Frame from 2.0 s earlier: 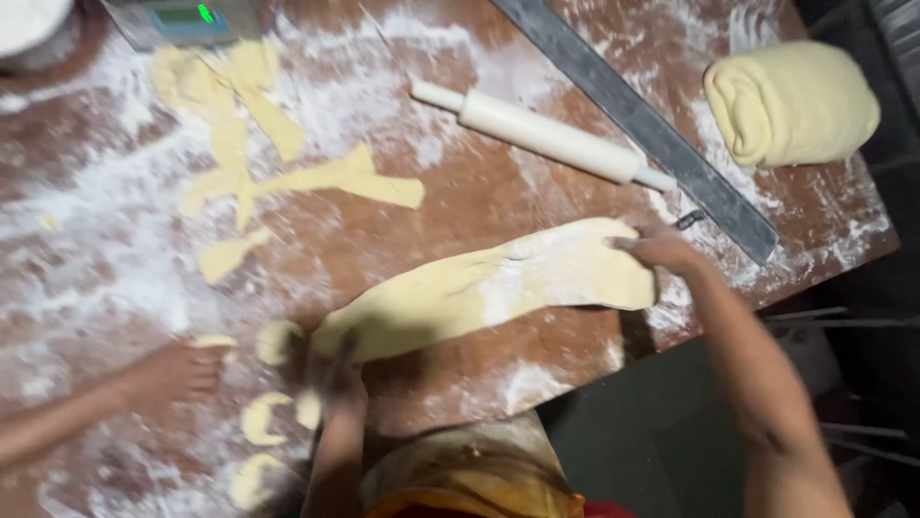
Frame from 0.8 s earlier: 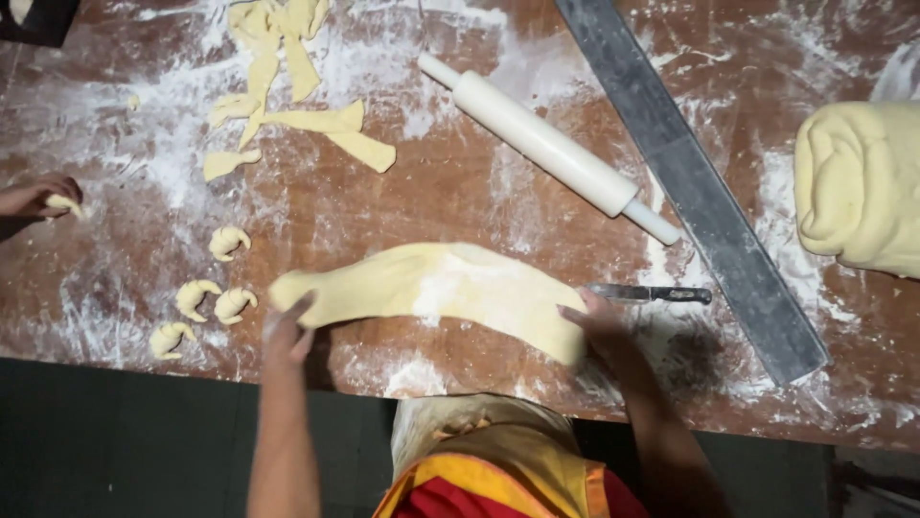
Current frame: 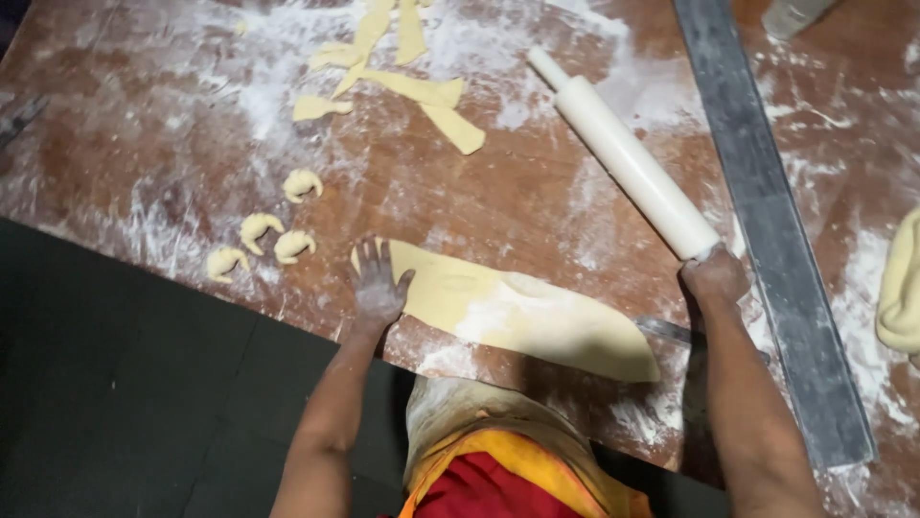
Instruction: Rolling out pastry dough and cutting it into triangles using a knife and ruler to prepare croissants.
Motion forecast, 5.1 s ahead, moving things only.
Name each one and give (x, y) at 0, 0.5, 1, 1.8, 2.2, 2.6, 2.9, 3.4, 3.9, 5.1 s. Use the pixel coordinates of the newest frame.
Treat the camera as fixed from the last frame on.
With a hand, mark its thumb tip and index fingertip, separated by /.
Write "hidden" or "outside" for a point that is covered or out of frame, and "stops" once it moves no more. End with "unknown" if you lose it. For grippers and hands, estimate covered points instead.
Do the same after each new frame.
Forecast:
long pastry dough sheet: (503, 309) (503, 309) (503, 309) (503, 309) (503, 309) (503, 309) (503, 309) (503, 309) (503, 309) (485, 289)
white rolling pin: (635, 170) (492, 294) (463, 262) (436, 294) (483, 361) (577, 310) (566, 347) (641, 249) (670, 190) (670, 190)
left hand: (411, 263)/(380, 231) (318, 260)/(313, 230) (338, 209)/(337, 198) (329, 231)/(327, 216) (372, 291)/(368, 280) (475, 252)/(489, 232) (481, 266)/(490, 256) (551, 302)/(539, 264) (524, 319)/(507, 275) (317, 218)/(315, 198)
right hand: (690, 264)/(713, 250) (585, 356)/(599, 348) (549, 313)/(561, 287) (527, 354)/(542, 325) (609, 431)/(618, 396) (694, 372)/(711, 353) (702, 366)/(723, 350) (714, 353)/(734, 341) (736, 371)/(763, 354) (697, 364)/(702, 343)

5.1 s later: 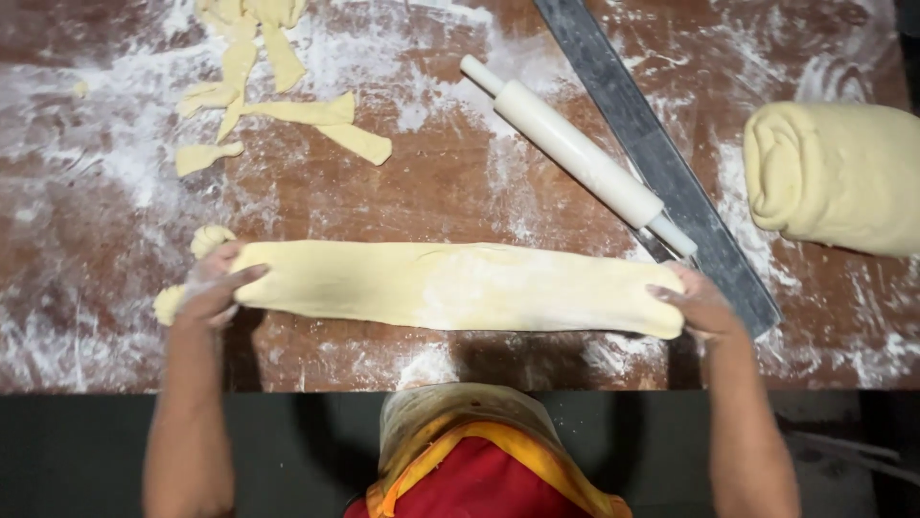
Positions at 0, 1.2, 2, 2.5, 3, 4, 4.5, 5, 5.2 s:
black-handled knife: (654, 248) (654, 248) (653, 257) (639, 252) (600, 312) (321, 276) (374, 351) (450, 352) (402, 274)
long narrow dough triangle: hidden hidden hidden hidden hidden hidden hidden (333, 270) (308, 232)
left hand: (268, 268)/(258, 249) (327, 284)/(286, 263) (261, 259)/(245, 246) (275, 247)/(262, 249) (281, 260)/(259, 240) (283, 277)/(267, 251) (276, 258)/(258, 233) (281, 251)/(271, 239) (263, 260)/(255, 236)
right hand: (647, 290)/(644, 273) (696, 262)/(729, 242) (656, 279)/(678, 268) (641, 271)/(656, 251) (608, 331)/(605, 309) (340, 302)/(321, 261) (396, 383)/(383, 344) (435, 371)/(438, 359) (368, 295)/(373, 283)

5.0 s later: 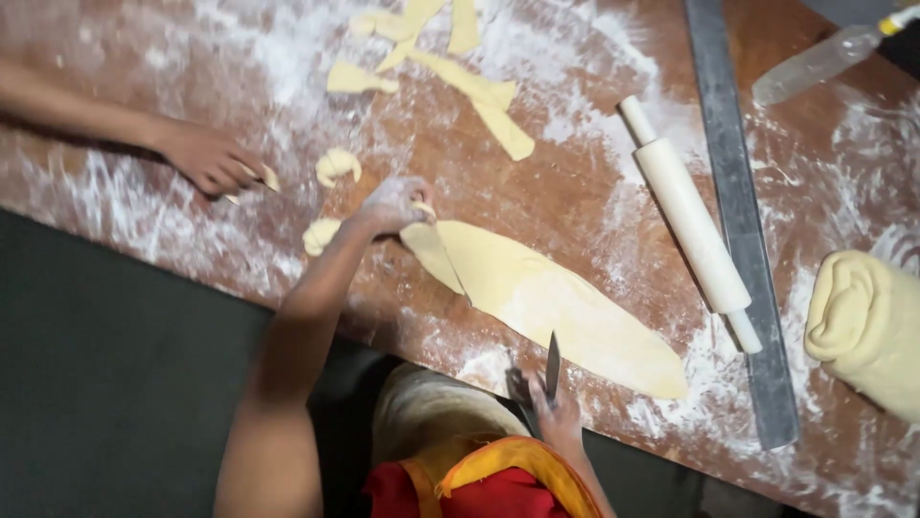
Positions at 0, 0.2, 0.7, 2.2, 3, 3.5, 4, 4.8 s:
long pastry dough sheet: (553, 307) (553, 307) (553, 307) (553, 307) (553, 307) (567, 307) (577, 318) (559, 300)
black-handled knife: (552, 374) (545, 285) (516, 257) (488, 272) (502, 300) (524, 360) (540, 398) (467, 350)
long narrow dough triangle: (431, 253) (444, 212) (453, 218) (418, 152) stops
left hand: (433, 223)/(427, 209) (459, 231)/(458, 207) (481, 160)/(479, 146) (463, 235)/(448, 221) (462, 239)/(458, 209) (477, 243)/(462, 220) (432, 230)/(427, 221) (434, 229)/(445, 204)
right hand: (533, 387)/(532, 376) (513, 296)/(511, 285) (476, 286)/(480, 273) (492, 297)/(503, 261) (503, 322)/(521, 299) (530, 398)/(529, 399) (545, 434)/(558, 409) (464, 380)/(479, 367)

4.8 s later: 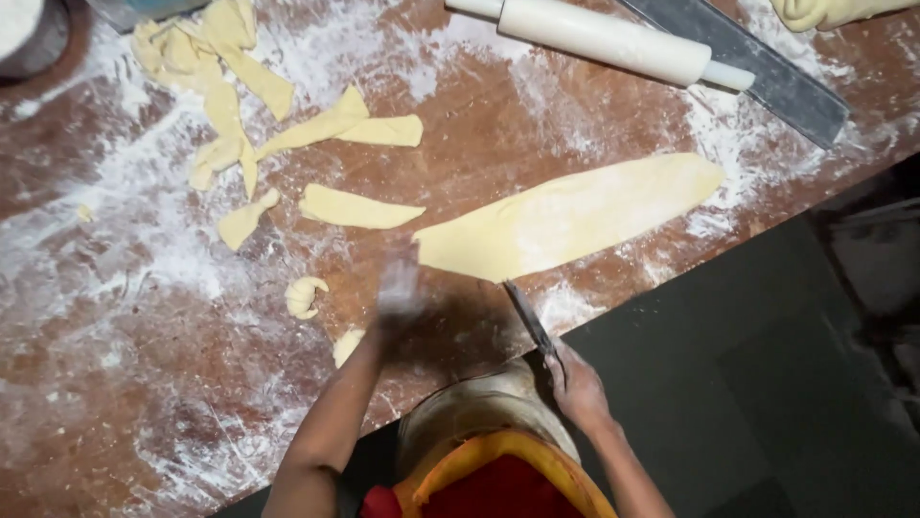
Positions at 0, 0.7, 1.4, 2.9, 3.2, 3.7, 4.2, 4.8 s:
long pastry dough sheet: (572, 216) (572, 216) (572, 216) (586, 215) (567, 238) (560, 233) stops
black-handled knife: (533, 325) (443, 255) (573, 374) (555, 307) (562, 309) (506, 276) (492, 236) (407, 352)
curved dough triangle: hidden hidden (454, 277) (304, 239) stops
left hand: (426, 266)/(415, 241) (431, 272)/(411, 241) (428, 261)/(391, 245) (506, 250)/(488, 227) (473, 294)/(475, 286) (467, 280)/(473, 240) (470, 255)/(486, 224) (471, 213)/(488, 185)
right hand: (554, 358)/(555, 336) (469, 287)/(456, 248) (599, 420)/(588, 386) (552, 346)/(562, 320) (557, 348)/(570, 319) (492, 325)/(513, 300) (471, 276)/(501, 247) (382, 396)/(407, 368)

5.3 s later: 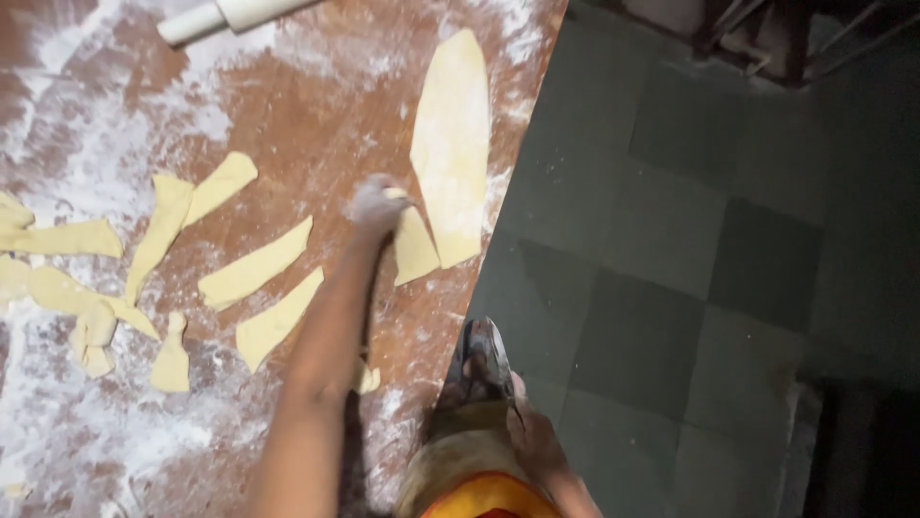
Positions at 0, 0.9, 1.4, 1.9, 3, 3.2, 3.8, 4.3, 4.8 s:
black-handled knife: (503, 367) (478, 212) (455, 195) (477, 227) (589, 345) (587, 301) (506, 177) (484, 181) (482, 181)
wide dough triangle: (413, 245) (360, 181) stops
floury dough triangle: hidden hidden hidden hidden (470, 244) (463, 246) (404, 237) stops
left hand: (409, 196)/(394, 184) (455, 214)/(436, 185) (453, 208)/(435, 178) (451, 208)/(438, 177) (463, 204)/(429, 201) (440, 222)/(421, 216) (492, 198)/(464, 178) (481, 191)/(456, 170) (479, 189)/(454, 168)
right hand: (512, 406)/(512, 372) (496, 249)/(494, 212) (474, 223)/(466, 189) (498, 263)/(488, 220) (594, 387)/(596, 357) (596, 341)/(593, 333) (541, 211)/(528, 183) (514, 204)/(498, 175) (509, 203)/(494, 176)

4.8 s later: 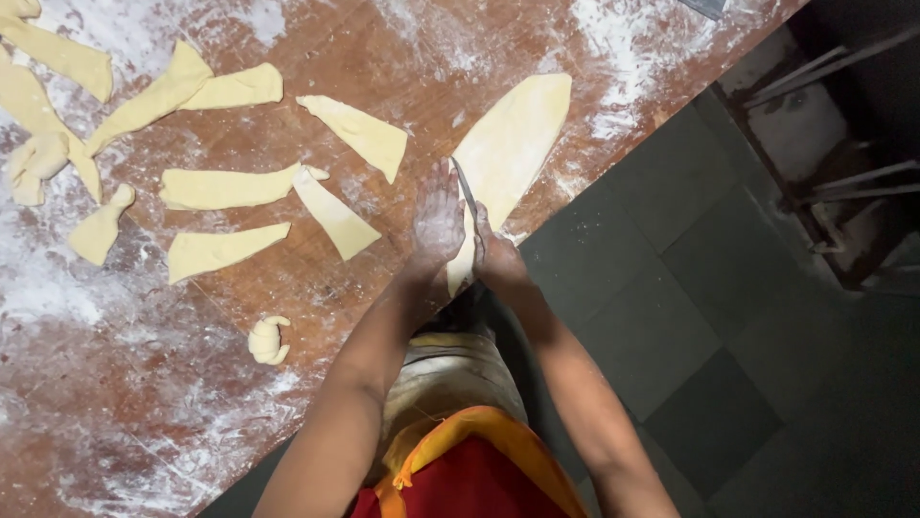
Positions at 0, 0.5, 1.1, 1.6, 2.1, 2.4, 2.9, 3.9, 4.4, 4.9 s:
black-handled knife: (467, 197) (462, 190) (524, 309) (524, 230) (504, 174) (491, 148) (481, 142) (542, 266) (576, 125) (548, 83)
pointed dough triangle: hidden hidden (468, 243) (440, 233) (425, 221) stops
thin dough triangle: hidden hidden hidden hidden hidden hidden hidden (442, 139) (431, 118) (431, 118)
left hand: (461, 202)/(451, 168) (459, 202)/(449, 168) (472, 181)/(449, 160) (389, 174)/(380, 164) (473, 154)/(468, 117) (469, 147)/(469, 113) (460, 143)/(471, 104) (426, 77)/(423, 58) (498, 204)/(483, 188) (495, 194)/(473, 199)
right hand: (477, 234)/(482, 200) (475, 231)/(480, 193) (525, 354)/(536, 320) (530, 277)/(541, 244) (500, 227)/(511, 200) (491, 196)/(502, 176) (485, 180)/(492, 149) (540, 317)/(553, 286) (583, 140)/(587, 135) (574, 125)/(577, 92)

